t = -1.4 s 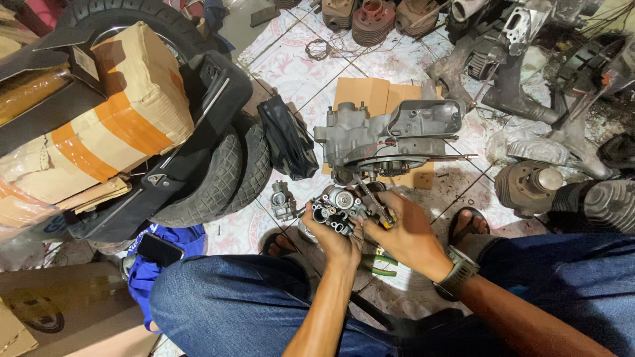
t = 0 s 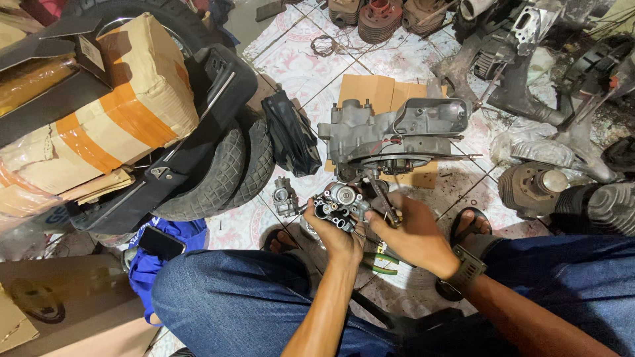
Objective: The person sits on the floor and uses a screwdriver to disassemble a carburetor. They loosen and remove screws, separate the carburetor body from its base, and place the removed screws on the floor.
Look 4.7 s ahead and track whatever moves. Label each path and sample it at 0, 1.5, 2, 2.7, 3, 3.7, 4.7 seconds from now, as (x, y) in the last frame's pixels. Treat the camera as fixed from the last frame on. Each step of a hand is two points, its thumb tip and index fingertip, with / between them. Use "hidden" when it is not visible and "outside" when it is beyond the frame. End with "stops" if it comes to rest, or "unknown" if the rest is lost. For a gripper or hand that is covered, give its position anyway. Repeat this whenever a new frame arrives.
silver metal carburetor body: (338, 207) (316, 202) (284, 204) (266, 216) (267, 216) (274, 215) (274, 215)
screwdriver with dark and yellow handle: (390, 213) (415, 198) (390, 206) (348, 197) (344, 195) (348, 198) (342, 200)
left hand: (309, 203)/(330, 192) (284, 199)/(303, 187) (252, 206)/(275, 189) (233, 223)/(255, 201) (239, 220)/(262, 208) (241, 218)/(265, 198) (240, 223)/(269, 201)
right hand: (367, 212)/(371, 205) (390, 207)/(393, 200) (386, 216)/(388, 208) (345, 200)/(346, 193) (340, 199)/(341, 191) (342, 202)/(342, 193) (341, 206)/(337, 191)

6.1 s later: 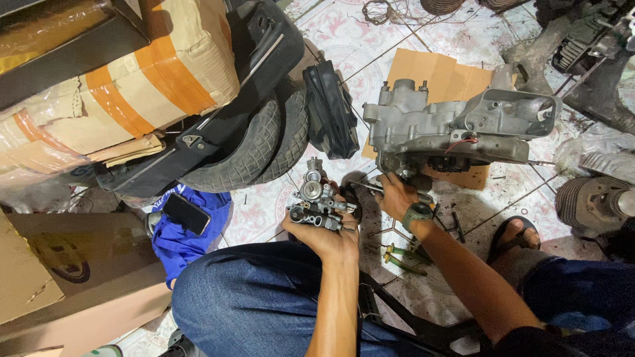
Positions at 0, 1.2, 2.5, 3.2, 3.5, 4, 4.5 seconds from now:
silver metal carburetor body: (319, 205) (332, 202) (346, 200) (350, 199) (350, 199) (348, 199) (343, 196)
screwdriver with dark and yellow handle: (382, 191) (435, 205) (433, 275) (432, 271) (432, 272) (427, 266) (429, 258)
left hand: (281, 204)/(310, 182) (298, 200)/(324, 183) (312, 193)/(347, 169) (315, 195)/(348, 169) (315, 194)/(345, 170) (314, 198)/(344, 177) (309, 195)/(341, 171)
right hand: (378, 196)/(379, 182) (426, 212)/(425, 210) (437, 285)/(432, 287) (435, 280)/(426, 279) (435, 281)/(429, 282) (434, 280)/(418, 262) (432, 269)/(423, 252)

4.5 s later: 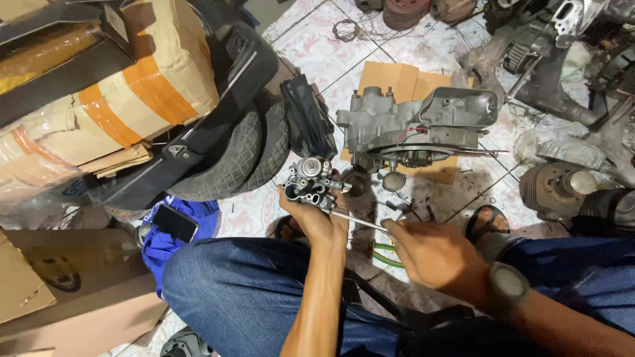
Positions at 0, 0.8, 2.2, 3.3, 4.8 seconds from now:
screwdriver with dark and yellow handle: (393, 233) (395, 235) (396, 237) (399, 225) (405, 224)
right hand: (395, 242)/(388, 229) (401, 237)/(389, 240) (399, 227)/(402, 250) (406, 237)/(400, 229) (410, 235)/(413, 217)

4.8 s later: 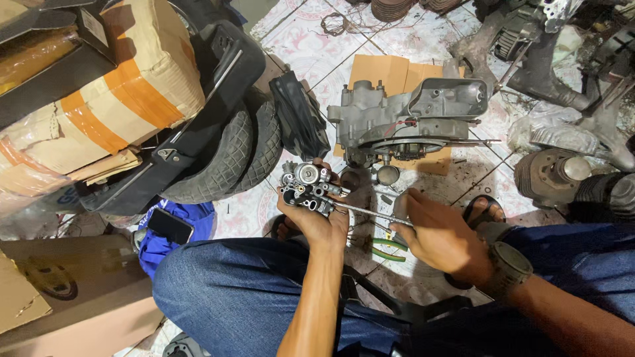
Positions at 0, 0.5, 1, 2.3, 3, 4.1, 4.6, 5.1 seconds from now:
silver metal carburetor body: (311, 189) (312, 190) (313, 189) (333, 194) (340, 193) stops
left hand: (282, 186)/(299, 168) (282, 187)/(303, 169) (283, 188)/(304, 168) (300, 190)/(328, 169) (304, 188)/(331, 168) (307, 188)/(335, 168) stops
right hand: (400, 230)/(403, 212) (399, 229)/(405, 215) (399, 228)/(402, 216) (366, 210)/(370, 211) (363, 205)/(366, 211) (370, 214)/(370, 220) stops

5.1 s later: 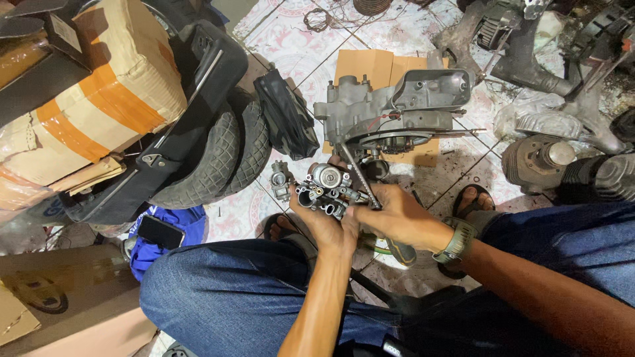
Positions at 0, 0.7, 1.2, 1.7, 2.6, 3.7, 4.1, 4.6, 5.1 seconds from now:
silver metal carburetor body: (325, 191) (325, 192) (325, 192) (324, 193) (323, 193) (260, 193) (273, 188) (289, 186) (295, 183)
screwdriver with dark and yellow handle: (377, 204) (377, 205) (376, 204) (376, 204) (375, 207) (399, 192) (404, 197) (421, 173) (427, 175)
left hand: (293, 187)/(321, 166) (294, 189)/(322, 168) (293, 187)/(321, 167) (292, 187)/(319, 168) (291, 187)/(318, 167) (227, 193)/(250, 172) (241, 187)/(263, 172) (260, 183)/(280, 169) (267, 180)/(288, 168)
right hand: (355, 210)/(356, 212) (353, 208)/(352, 207) (356, 209)/(359, 212) (355, 207)/(357, 212) (349, 213)/(353, 208) (395, 199)/(397, 197) (401, 203)/(407, 200) (414, 180)/(416, 176) (424, 187)/(427, 188)

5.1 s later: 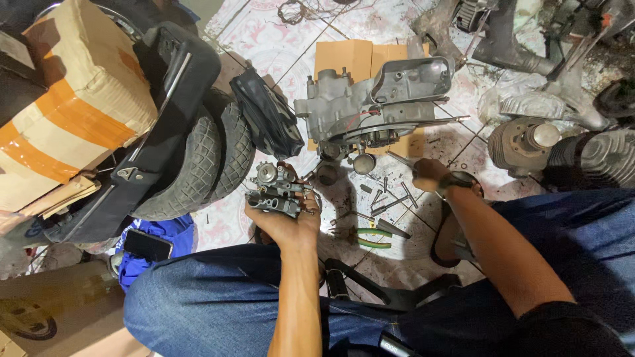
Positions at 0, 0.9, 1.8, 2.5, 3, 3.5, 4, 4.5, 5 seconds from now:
screwdriver with dark and yellow handle: (415, 167) (379, 226) (376, 243) (377, 238) (379, 236) (371, 228) (373, 223) (370, 233) (371, 222)
left hand: (246, 190)/(268, 175) (250, 190)/(279, 166) (245, 194)/(271, 165) (247, 197)/(274, 169) (250, 197)/(276, 169) (250, 197)/(272, 170) (251, 199)/(273, 171) (245, 199)/(267, 169) (243, 201)/(265, 171)
right hand: (412, 179)/(415, 179) (375, 232)/(373, 219) (385, 242)/(368, 232) (380, 229)/(369, 220) (386, 221)/(378, 212) (379, 229)/(375, 220) (373, 235)/(378, 227) (377, 239)/(365, 224) (377, 241)/(380, 204)

